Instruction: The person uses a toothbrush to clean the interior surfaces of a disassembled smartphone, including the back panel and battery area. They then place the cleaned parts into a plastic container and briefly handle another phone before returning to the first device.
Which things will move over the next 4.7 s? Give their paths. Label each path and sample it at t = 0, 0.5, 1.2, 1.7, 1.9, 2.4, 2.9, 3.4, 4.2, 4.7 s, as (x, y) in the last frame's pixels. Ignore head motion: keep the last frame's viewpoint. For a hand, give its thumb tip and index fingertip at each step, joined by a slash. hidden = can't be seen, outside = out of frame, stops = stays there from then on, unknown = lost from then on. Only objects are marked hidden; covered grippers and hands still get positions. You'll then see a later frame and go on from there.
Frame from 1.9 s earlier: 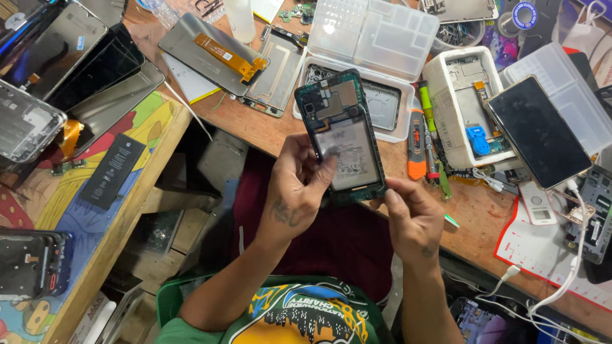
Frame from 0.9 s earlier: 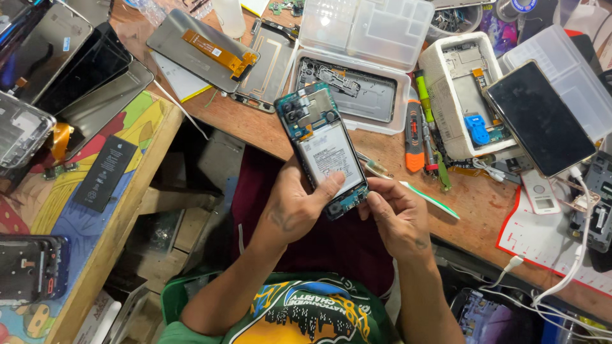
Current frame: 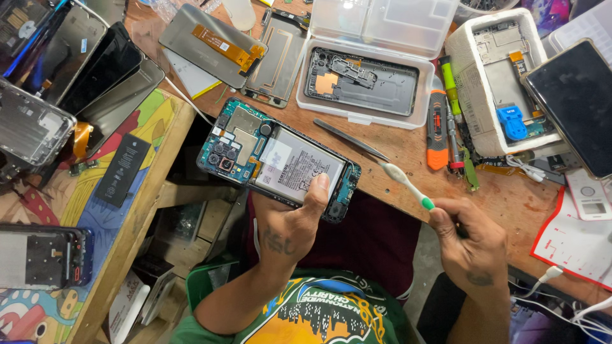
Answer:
disassembled smartphone with exposed battery: (279, 160) (283, 162) (282, 159) (285, 163) (288, 164) (285, 160) (287, 162) (289, 161) (295, 161) (294, 165)
white and green toothbrush: (421, 197) (387, 218) (421, 216) (409, 216) (402, 226) (396, 220) (419, 224) (411, 213) (410, 234) (429, 211)
left hand: (325, 180)/(323, 179) (325, 183)/(319, 174) (322, 182)/(313, 172) (328, 186)/(326, 180) (330, 189)/(327, 179) (329, 185)/(324, 174) (327, 188)/(325, 180) (332, 191)/(332, 185) stops
right hand: (434, 211)/(435, 205) (401, 220)/(407, 214) (435, 225)/(434, 221) (424, 225)/(425, 218) (412, 231)/(415, 226) (408, 229)/(411, 224) (435, 236)/(437, 234) (423, 225)/(429, 219) (422, 235)/(426, 227) (439, 219)/(447, 214)

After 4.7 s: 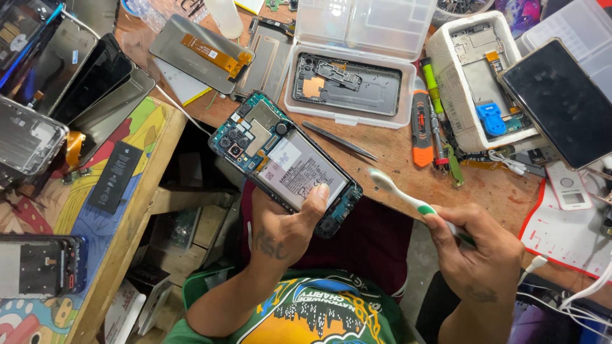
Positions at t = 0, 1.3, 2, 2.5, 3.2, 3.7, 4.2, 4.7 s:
disassembled smartphone with exposed battery: (286, 164) (291, 163) (320, 137) (332, 131) (334, 131) (329, 130) (329, 129) (339, 131)
white and green toothbrush: (418, 204) (408, 213) (424, 182) (404, 192) (409, 192) (417, 188) (425, 185) (413, 190)
left hand: (325, 189)/(323, 180) (329, 195)/(328, 189) (339, 165)/(339, 149) (344, 164)/(345, 146) (344, 163)/(345, 145) (342, 161)/(344, 144) (341, 161)/(343, 143) (348, 167)/(348, 148)
right hand: (429, 214)/(437, 209) (417, 219)/(424, 211) (434, 187)/(437, 178) (420, 195)/(426, 185) (422, 196)/(430, 186) (426, 195)/(434, 183) (435, 192)/(443, 182) (428, 197)/(433, 186)

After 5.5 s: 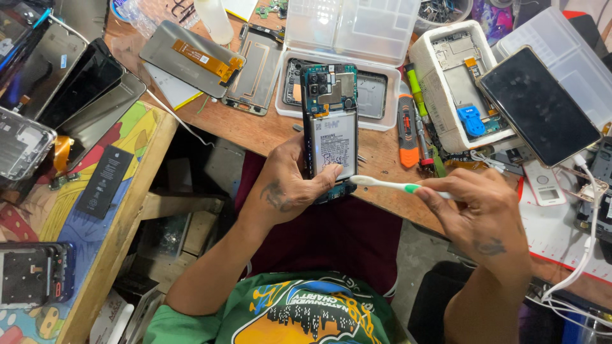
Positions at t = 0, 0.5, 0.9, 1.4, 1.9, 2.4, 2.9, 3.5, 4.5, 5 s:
disassembled smartphone with exposed battery: (330, 133) (328, 131) (326, 130) (313, 126) (310, 128) (310, 128) (315, 136) (373, 185) (329, 83) (327, 85)
white and green toothbrush: (404, 187) (402, 189) (399, 189) (392, 190) (394, 199) (400, 178) (397, 178) (394, 172) stops
left hand: (339, 168)/(338, 153) (339, 166)/(338, 150) (335, 165)/(334, 146) (326, 158)/(328, 138) (323, 160)/(326, 139) (322, 163)/(325, 141) (327, 167)/(330, 147) (371, 221)/(374, 201) (293, 140)/(285, 126) (291, 138)/(271, 109)
right hand: (416, 196)/(422, 182) (415, 195)/(422, 183) (415, 194)/(421, 183) (406, 195)/(411, 186) (405, 205)/(410, 194) (410, 186)/(415, 179) (401, 188)/(410, 174) (423, 219)/(375, 189) (353, 122)/(351, 79) (351, 126)/(345, 83)

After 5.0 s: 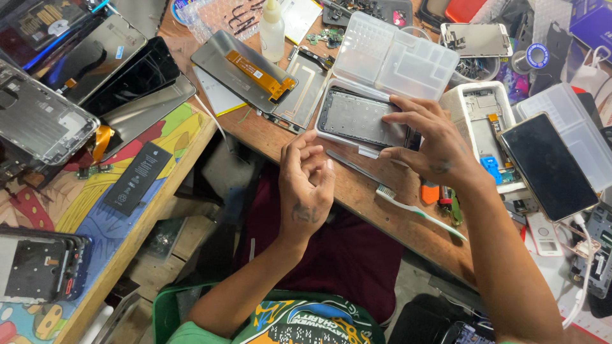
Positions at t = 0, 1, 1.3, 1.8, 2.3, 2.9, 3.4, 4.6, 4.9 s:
disassembled smartphone with exposed battery: (368, 120) (369, 121) (368, 122) (377, 130) (375, 126) (380, 123) (375, 129) stops
clear plastic container with hinged lid: (384, 91) (384, 91) (384, 91) (384, 91) (384, 91) (384, 91) (384, 91) (382, 104) (381, 124)
left hand: (328, 164)/(313, 133) (327, 124)/(323, 102) (335, 57)/(336, 41) (376, 105)/(373, 100) (371, 97)/(368, 96) (377, 85)/(368, 87) (328, 65)/(321, 85) (369, 14)/(358, 18) (371, 113)/(361, 101)
right hand: (383, 161)/(384, 121) (388, 149)/(393, 123) (430, 125)/(434, 111) (406, 138)/(410, 125) (408, 136)/(414, 123) (409, 137)/(415, 122) (417, 134)/(423, 121) (443, 122)/(483, 88) (412, 142)/(478, 87)

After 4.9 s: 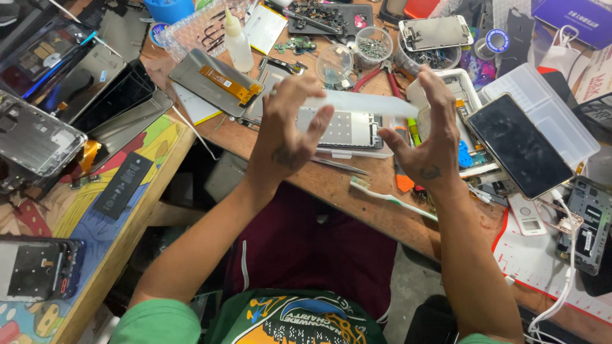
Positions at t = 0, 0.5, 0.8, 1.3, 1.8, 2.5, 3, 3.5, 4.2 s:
clear plastic container with hinged lid: (346, 119) (337, 126) (336, 126) (335, 126) (330, 129) (313, 143) (368, 199) (385, 221) (281, 213)
left hand: (328, 108)/(321, 99) (311, 147)/(308, 139) (309, 147)/(307, 144) (312, 148)/(309, 143) (292, 137)/(280, 123) (278, 160)/(275, 146) (329, 185)/(336, 184) (385, 248)/(385, 236) (267, 243)/(276, 220)
right hand: (375, 133)/(423, 75) (352, 168)/(355, 133) (339, 164)/(340, 106) (334, 161)/(343, 109) (337, 165)/(342, 102) (322, 184)/(325, 122) (381, 265)/(404, 190) (382, 282)/(434, 224) (283, 274)/(283, 217)

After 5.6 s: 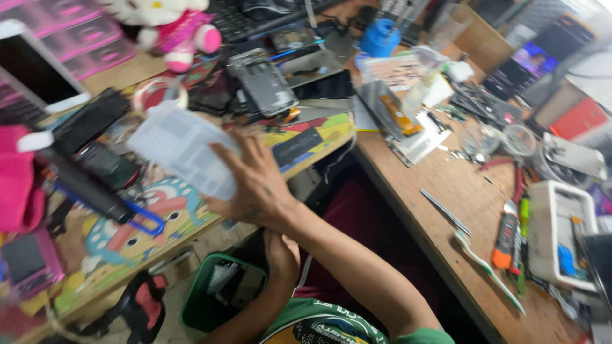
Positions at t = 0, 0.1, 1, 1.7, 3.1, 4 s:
black smartphone: outside outside outside outside outside (572, 302)
left hand: (274, 220)/(278, 204) (277, 220)/(281, 204) (516, 201)/(516, 201) (506, 190)/(505, 191) (537, 313)/(530, 309) (508, 308)/(513, 291)
right hand: (209, 199)/(212, 141) (210, 199)/(215, 137) (575, 308)/outside outside (553, 310)/(573, 301) (483, 335)/(489, 324)

